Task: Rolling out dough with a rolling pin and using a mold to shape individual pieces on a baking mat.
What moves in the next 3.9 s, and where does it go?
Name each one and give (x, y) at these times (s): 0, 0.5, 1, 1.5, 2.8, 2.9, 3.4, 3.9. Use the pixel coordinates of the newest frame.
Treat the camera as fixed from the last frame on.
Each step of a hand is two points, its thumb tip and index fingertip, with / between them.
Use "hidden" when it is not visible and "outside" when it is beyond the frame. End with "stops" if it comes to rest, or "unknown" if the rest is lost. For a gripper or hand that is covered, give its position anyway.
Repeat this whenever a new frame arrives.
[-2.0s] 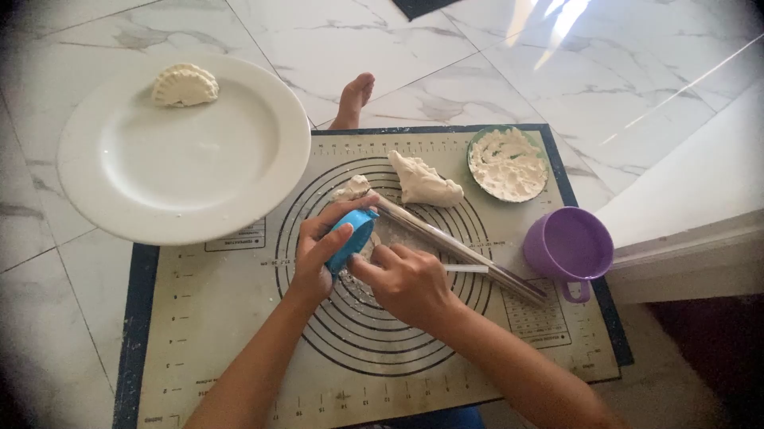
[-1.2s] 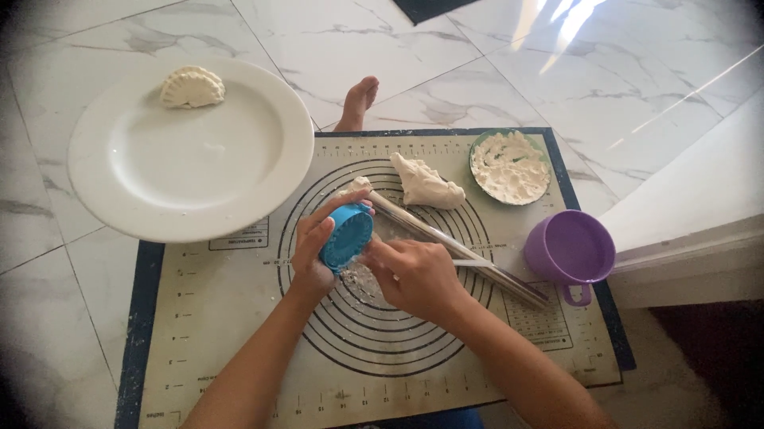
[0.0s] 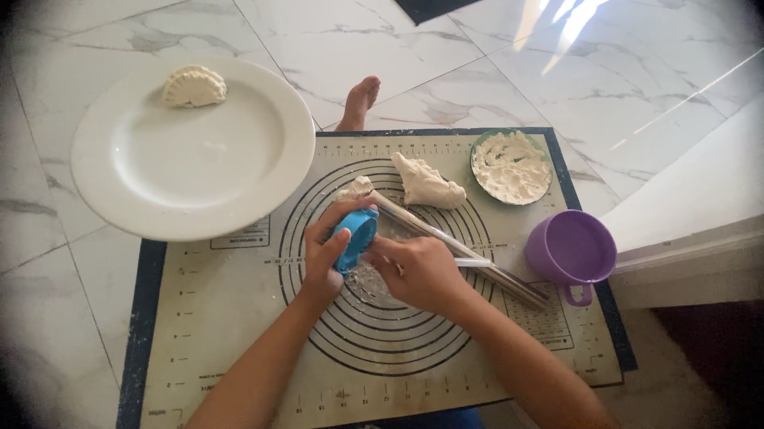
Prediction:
left hand: (349, 234)/(376, 202) (333, 222)/(364, 188) (338, 221)/(368, 188) (335, 222)/(365, 189) (346, 236)/(374, 202) (342, 231)/(373, 200) (345, 247)/(381, 208) (343, 241)/(372, 201)
right hand: (372, 254)/(370, 255) (362, 262)/(369, 264) (358, 268)/(364, 270) (368, 252)/(373, 256) (370, 252)/(373, 253) (369, 256)/(373, 257) (370, 264)/(374, 277) (364, 257)/(365, 258)

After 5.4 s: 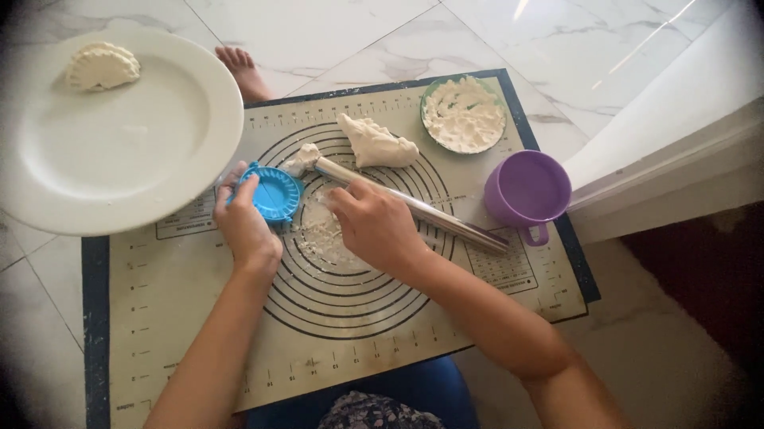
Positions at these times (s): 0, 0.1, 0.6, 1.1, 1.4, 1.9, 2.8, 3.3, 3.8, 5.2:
blue dumpling mold: (270, 194) (267, 194) (265, 196) (260, 201) (257, 205) (237, 201) stops
steel rolling pin: (414, 206) (414, 206) (414, 206) (414, 206) (414, 206) (414, 206) (416, 202) (447, 178) (454, 183) (458, 195)
small lump of dough: (302, 158) (302, 158) (302, 158) (302, 158) (302, 158) (302, 158) (306, 150) (315, 156) (315, 164) (323, 192)
left hand: (255, 173)/(241, 162) (250, 172)/(231, 163) (250, 182)/(214, 183) (235, 185)/(186, 189) (270, 188)/(217, 184) (315, 184)/(300, 152) (306, 162)/(294, 154) (318, 169)/(302, 158) (320, 179)/(305, 167) (325, 220)/(314, 181)
right hand: (336, 205)/(333, 199) (337, 203)/(334, 198) (340, 198)/(339, 193) (340, 200)/(343, 198) (340, 198)/(344, 194) (382, 152)/(398, 122) (370, 190)/(380, 177) (414, 136)/(422, 131) (426, 153)/(434, 137) (364, 218)/(370, 199)

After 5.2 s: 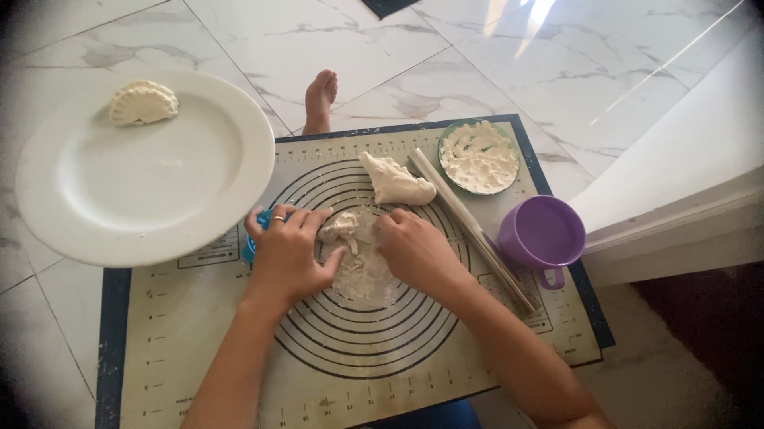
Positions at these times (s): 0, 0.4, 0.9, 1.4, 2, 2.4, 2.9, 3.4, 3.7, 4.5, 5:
clear plastic knife: hidden (475, 240) (439, 246) stops
small lump of dough: (340, 225) (342, 224) (343, 224) (341, 229) (335, 228) (337, 228) (339, 226) (337, 229) (371, 234) (343, 269) (334, 276)
left hand: (340, 252)/(330, 213) (348, 253)/(334, 219) (337, 270)/(329, 229) (331, 248)/(330, 227) (327, 236)/(332, 225) (331, 233)/(330, 228) (330, 228)/(331, 229) (337, 228)/(331, 229) (328, 230)/(319, 205) (321, 222)/(309, 202) (319, 223)/(308, 204)
right hand: (379, 250)/(384, 231) (400, 217)/(398, 218) (352, 244)/(348, 212) (358, 251)/(339, 223) (346, 235)/(337, 222) (355, 231)/(339, 218) (357, 227)/(342, 219) (353, 226)/(345, 224) (384, 234)/(387, 229) (359, 263)/(356, 263) (353, 268)/(352, 270)

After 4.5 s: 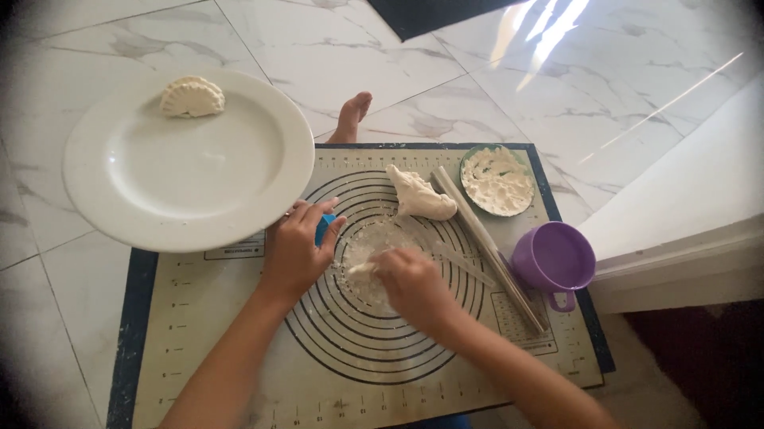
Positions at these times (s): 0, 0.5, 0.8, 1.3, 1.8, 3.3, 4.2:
small lump of dough: (363, 269) (354, 275) (344, 259) (338, 277) (346, 301) (362, 270) (360, 267)
left hand: (344, 222)/(333, 201) (343, 222)/(333, 202) (335, 211)/(329, 200) (337, 212)/(326, 200) (337, 213)/(328, 195) (332, 206)/(322, 197) (333, 207)/(321, 195)
right hand: (377, 265)/(374, 264) (371, 269)/(370, 271) (359, 253)/(355, 254) (354, 267)/(348, 267) (360, 288)/(349, 292) (373, 262)/(367, 264) (376, 260)/(365, 259)

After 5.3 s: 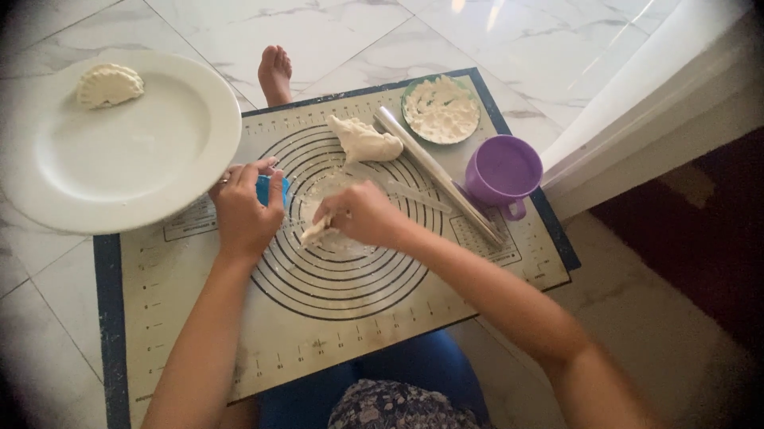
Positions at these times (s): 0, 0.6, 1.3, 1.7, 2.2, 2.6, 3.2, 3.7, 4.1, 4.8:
small lump of dough: (316, 231) (319, 226) (323, 221) (334, 242) (317, 179) (300, 167) (320, 207) stops
left hand: (281, 168)/(269, 163) (284, 175)/(274, 169) (286, 180)/(275, 169) (288, 178)/(275, 168) (284, 179)/(274, 171) (275, 178)/(272, 167) (320, 222)/(316, 193) (320, 233)/(319, 209) (314, 224)/(317, 201) (323, 209)/(312, 214)
right hand: (329, 220)/(314, 221) (341, 216)/(322, 218) (335, 207)/(329, 211) (346, 229)/(333, 232) (336, 179)/(323, 169) (317, 168)/(311, 168) (336, 228)/(325, 211) (331, 224)/(324, 200) (333, 218)/(321, 206) (324, 205)/(320, 205)

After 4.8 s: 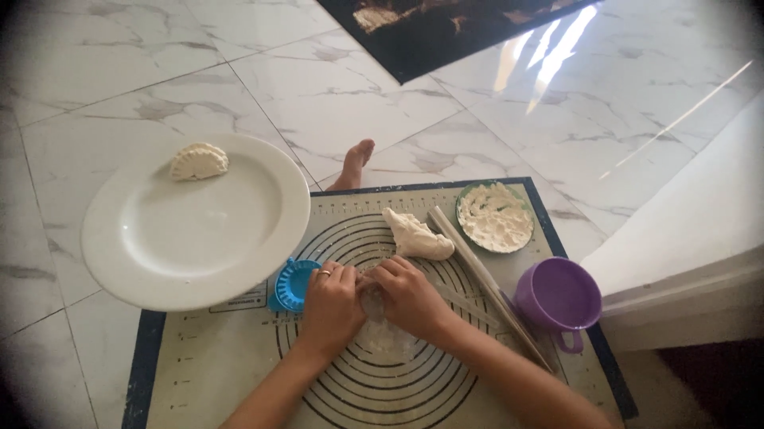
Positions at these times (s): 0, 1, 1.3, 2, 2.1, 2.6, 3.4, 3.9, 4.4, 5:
left hand: (368, 280)/(356, 283) (374, 301)/(368, 272) (385, 318)/(359, 277) (358, 302)/(365, 281) (361, 297)/(364, 283) (362, 281)/(359, 280) (377, 317)/(357, 273) (353, 307)/(361, 285) (364, 294)/(362, 286) (361, 285)/(359, 278)
right hand: (373, 281)/(369, 281) (376, 318)/(370, 272) (383, 314)/(374, 278) (387, 297)/(373, 280) (383, 296)/(370, 277) (375, 275)/(367, 271) (383, 318)/(385, 297) (380, 304)/(367, 286) (375, 293)/(374, 291) (377, 282)/(374, 275)

